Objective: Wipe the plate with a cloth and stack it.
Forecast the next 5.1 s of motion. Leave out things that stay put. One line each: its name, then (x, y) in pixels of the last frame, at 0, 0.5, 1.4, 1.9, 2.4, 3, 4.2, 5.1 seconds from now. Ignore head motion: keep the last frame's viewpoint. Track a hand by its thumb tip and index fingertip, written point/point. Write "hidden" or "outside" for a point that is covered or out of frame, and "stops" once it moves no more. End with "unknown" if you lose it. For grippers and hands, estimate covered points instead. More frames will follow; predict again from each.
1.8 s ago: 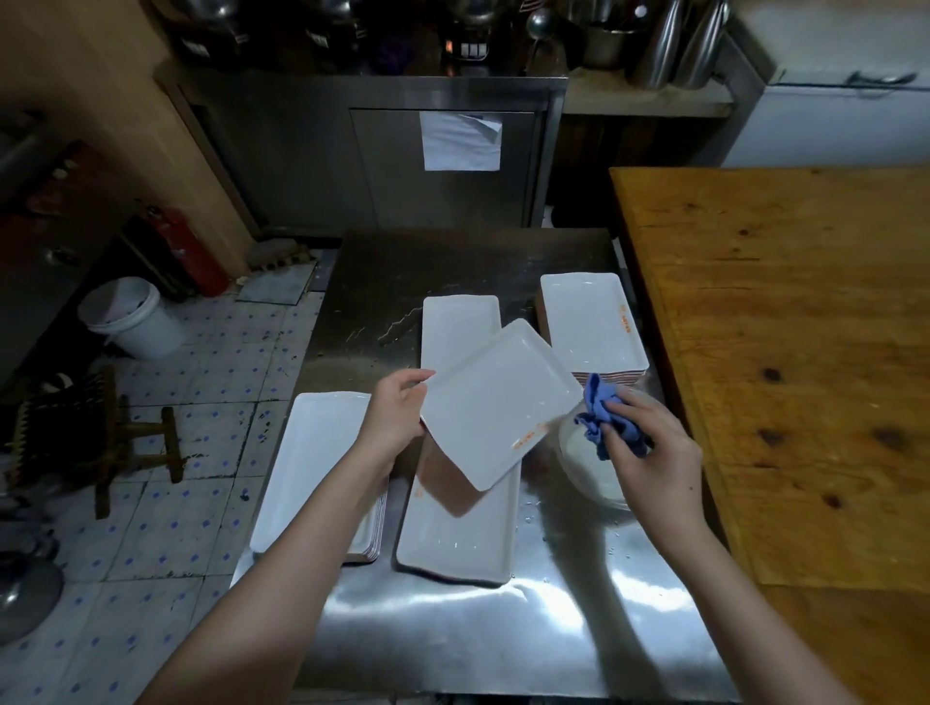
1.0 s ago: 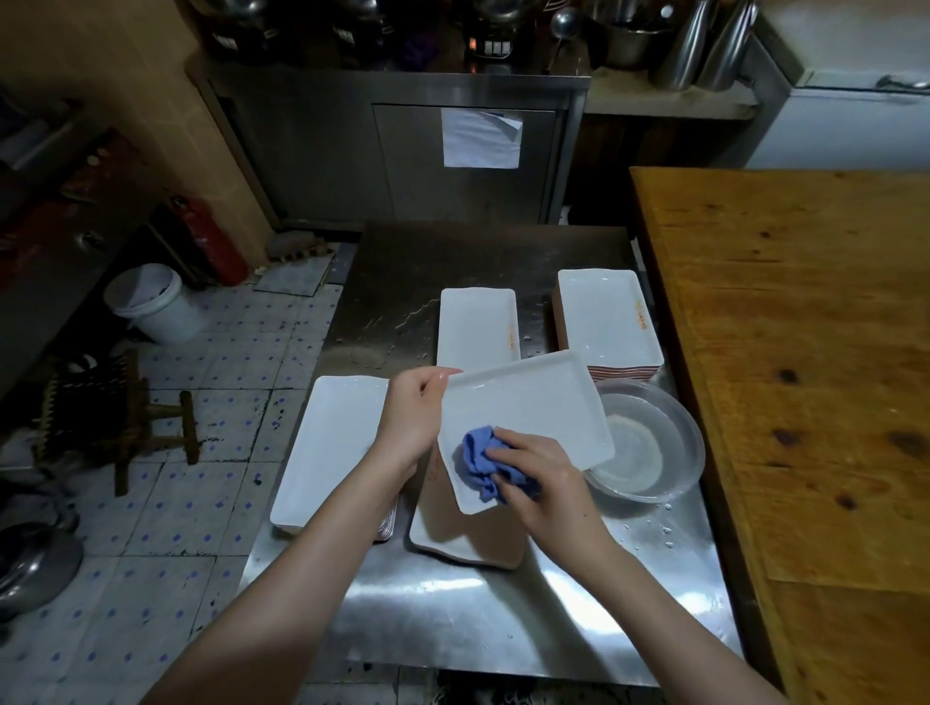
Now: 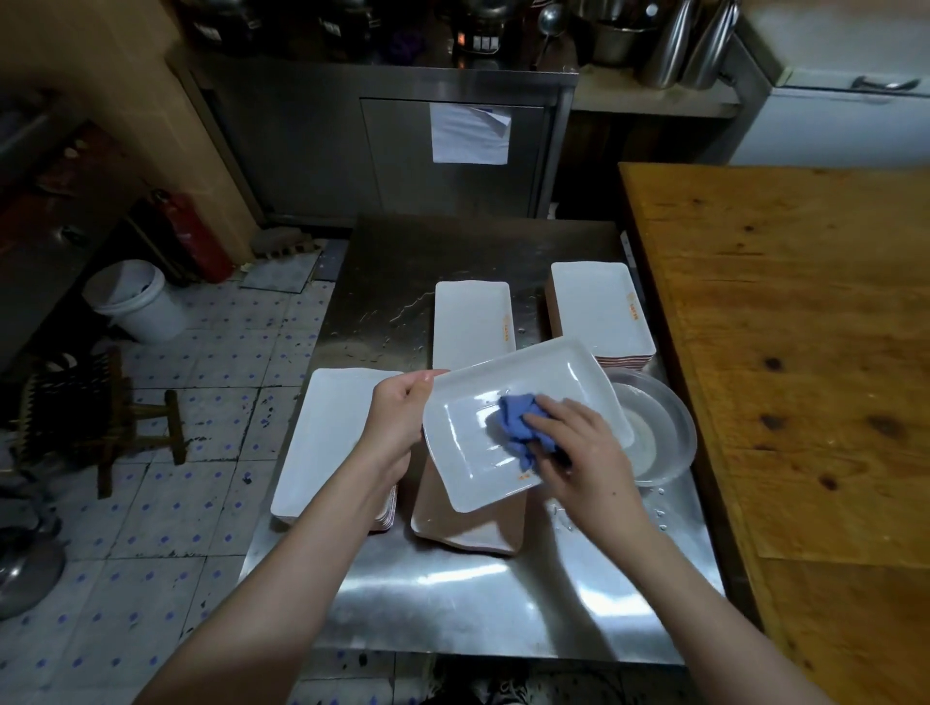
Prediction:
blue cloth: (523, 426) (489, 440) (489, 432) (564, 382) (547, 390) (473, 430) (556, 411) (532, 396)
white rectangular plate with orange logo: (525, 422) (531, 422) (541, 436) (536, 434) (530, 435) (537, 424) (515, 432) (516, 429)
left hand: (434, 375)/(463, 377) (438, 373)/(462, 377) (445, 380)/(470, 381) (441, 377)/(467, 377) (438, 386)/(467, 387) (436, 389)/(463, 384) (419, 402)/(445, 397) (414, 399)/(443, 397)
right hand: (539, 461)/(531, 425) (494, 463)/(489, 453) (477, 449)/(484, 424) (556, 399)/(561, 366) (550, 412)/(549, 384) (484, 456)/(469, 430) (555, 443)/(547, 420) (534, 415)/(530, 370)

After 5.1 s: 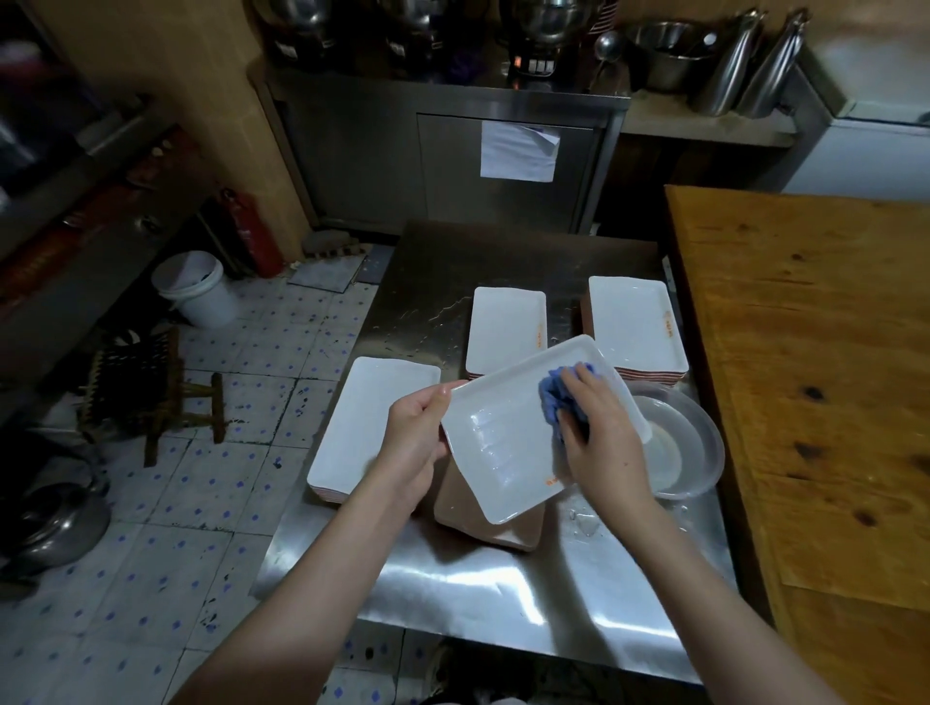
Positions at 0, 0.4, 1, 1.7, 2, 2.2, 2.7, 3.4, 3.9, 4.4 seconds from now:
blue cloth: (561, 395) (482, 424) (569, 413) (586, 462) (576, 457) (583, 441) (589, 381) (598, 364) (605, 367) (647, 386)
white rectangular plate with orange logo: (542, 426) (536, 431) (509, 463) (499, 456) (493, 488) stops
white rectangular plate with orange logo: (507, 330) (507, 330) (507, 330) (507, 330) (507, 330) (507, 330) (507, 330) (505, 329) (496, 314) (536, 363)
left hand: (448, 387)/(476, 387) (442, 403)/(467, 399) (427, 440)/(445, 433) (431, 489)/(447, 478) (445, 460)/(447, 447) (461, 435)/(459, 420) (468, 362)/(472, 352) (456, 350)/(467, 346) (448, 326)/(456, 314) (484, 348)/(506, 342)
right hand: (561, 414)/(561, 371) (488, 444)/(480, 402) (578, 429)/(563, 402) (589, 470)/(584, 438) (580, 463)/(571, 436) (586, 449)/(584, 419) (588, 386)/(591, 358) (594, 369)/(598, 343) (603, 373)/(608, 345) (641, 390)/(651, 359)

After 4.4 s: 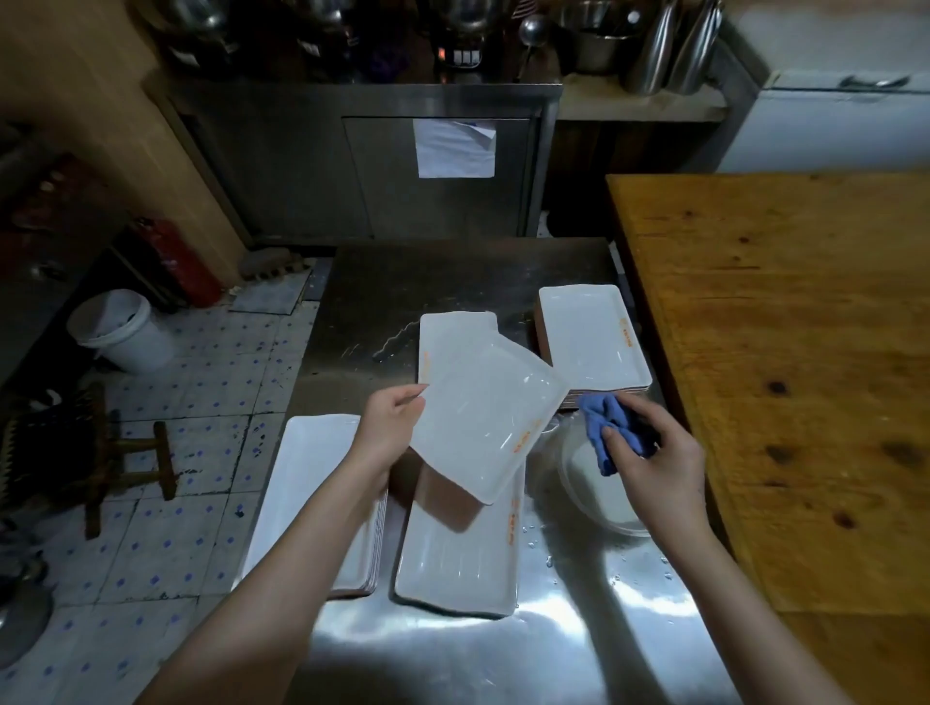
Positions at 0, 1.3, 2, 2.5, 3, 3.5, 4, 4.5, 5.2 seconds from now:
blue cloth: (610, 426) (474, 507) (481, 478) (502, 473) (466, 471) (540, 429) (435, 497) (520, 460) (554, 462)
white rectangular plate with orange logo: (487, 413) (504, 459) (490, 476) (509, 482) (520, 489) (499, 494) (516, 483) (511, 487) (496, 487)
left hand: (428, 399)/(451, 392) (427, 418)/(445, 408) (389, 434)/(412, 425) (410, 433)/(432, 428) (424, 442)/(446, 433) (411, 443)/(436, 439) (411, 444)/(439, 436) (413, 444)/(436, 438) (403, 447)/(425, 440)
right hand: (604, 430)/(610, 395) (481, 521)/(474, 486) (493, 509)/(476, 467) (513, 509)/(495, 473) (476, 501)/(460, 461) (547, 451)/(539, 408) (456, 531)/(432, 486) (532, 492)/(517, 448) (562, 495)/(552, 463)

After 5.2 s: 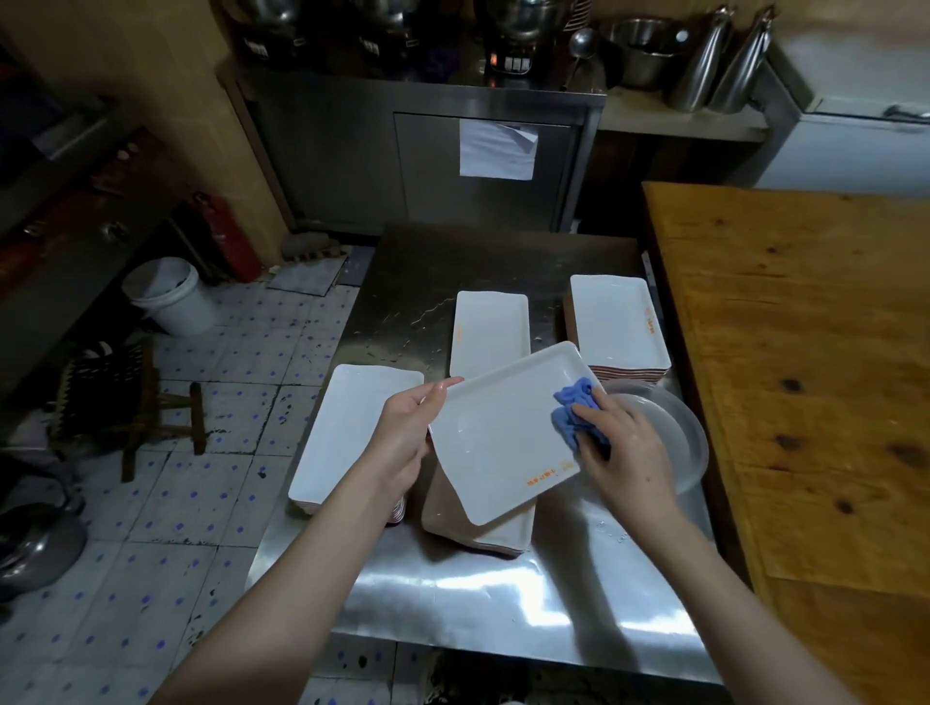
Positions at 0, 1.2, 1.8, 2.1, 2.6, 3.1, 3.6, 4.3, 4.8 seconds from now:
blue cloth: (577, 413) (481, 435) (562, 419) (582, 442) (583, 474) (592, 487) (635, 469) (633, 372) (610, 366)
white rectangular plate with orange logo: (522, 432) (533, 435) (501, 455) (490, 458) (481, 464) (482, 480) stops
left hand: (445, 384)/(464, 382) (449, 397)/(472, 394) (431, 418)/(454, 414) (423, 446)/(433, 432) (424, 488)/(431, 470) (435, 467)/(439, 445) (499, 418)/(502, 407) (485, 359)/(491, 352) (465, 362)/(450, 346)
right hand: (581, 443)/(575, 413) (486, 461)/(473, 445) (569, 444)/(562, 424) (584, 459)/(578, 434) (583, 473)/(584, 453) (603, 463)/(582, 456) (607, 460)/(613, 439) (602, 355)/(635, 385) (584, 355)/(608, 377)

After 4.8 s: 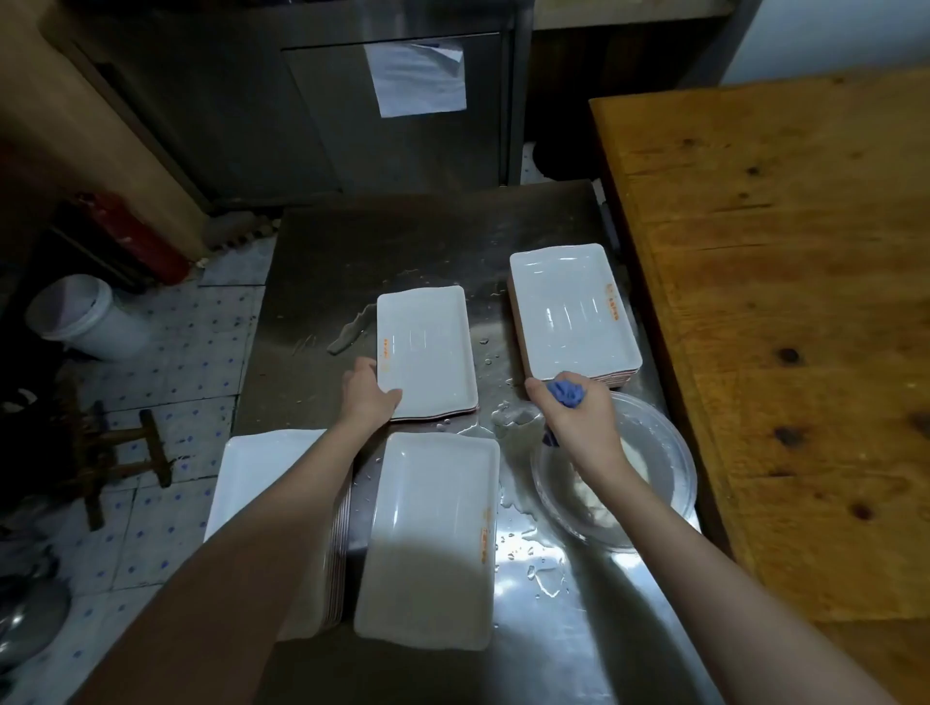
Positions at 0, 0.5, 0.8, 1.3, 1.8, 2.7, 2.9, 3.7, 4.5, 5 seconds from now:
blue cloth: (564, 395) (556, 403) (565, 406) (602, 436) (626, 496) (580, 514) (574, 514) (528, 494) (415, 548) (500, 480)
white rectangular plate with orange logo: (426, 352) (412, 351) (402, 349) (435, 362) (462, 438) (464, 485) (460, 483) (460, 481) (467, 483) (451, 472)
left hand: (395, 393)/(376, 373) (356, 386)/(366, 379) (343, 376)/(355, 362) (348, 372)/(366, 362) (366, 407)/(396, 413) (382, 455)/(396, 452) (388, 506)/(393, 450) (363, 473)/(378, 454) (360, 478)/(377, 449) (339, 481)/(357, 461)
right hand: (529, 384)/(562, 411) (518, 390)/(541, 415) (528, 391)/(552, 414) (564, 411)/(579, 434) (584, 465)/(597, 494) (539, 492)/(567, 519) (531, 496)/(551, 520) (508, 508)/(536, 469) (419, 579)/(403, 548) (504, 514)/(492, 481)

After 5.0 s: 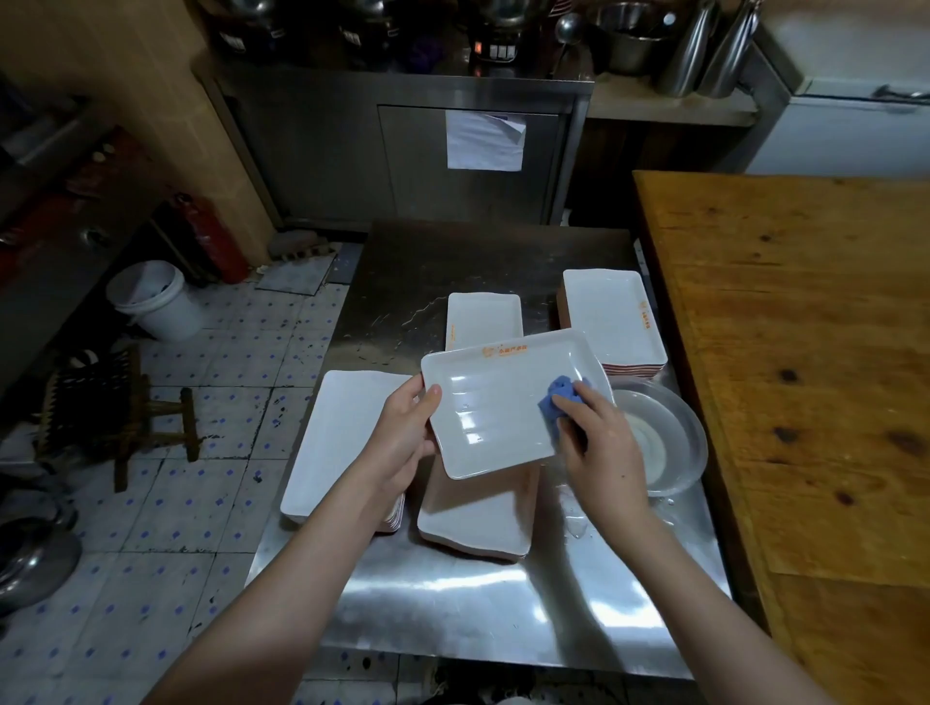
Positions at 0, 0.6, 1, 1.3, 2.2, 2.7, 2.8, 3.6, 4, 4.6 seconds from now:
blue cloth: (561, 401) (552, 395) (508, 404) (496, 402) (518, 387) (490, 402) (474, 410) (468, 440) (563, 407) (575, 432)
white rectangular plate with orange logo: (517, 401) (523, 402) (533, 413) (527, 415) (534, 421) (529, 424) (528, 423) (516, 404) (504, 412) (469, 441)
left hand: (440, 385)/(456, 371) (443, 389)/(457, 374) (451, 395)/(465, 380) (444, 401)/(457, 384) (447, 404)/(464, 390) (447, 411)/(464, 392) (445, 409)/(462, 390) (430, 399)/(446, 383) (422, 402)/(437, 386) (415, 454)/(395, 422)
right hand: (561, 427)/(554, 401) (555, 430)/(548, 406) (509, 432)/(506, 406) (506, 436)/(499, 405) (532, 420)/(525, 387) (491, 432)/(482, 409) (473, 440)/(467, 421) (470, 472)/(464, 460) (567, 435)/(563, 421) (588, 442)/(583, 420)

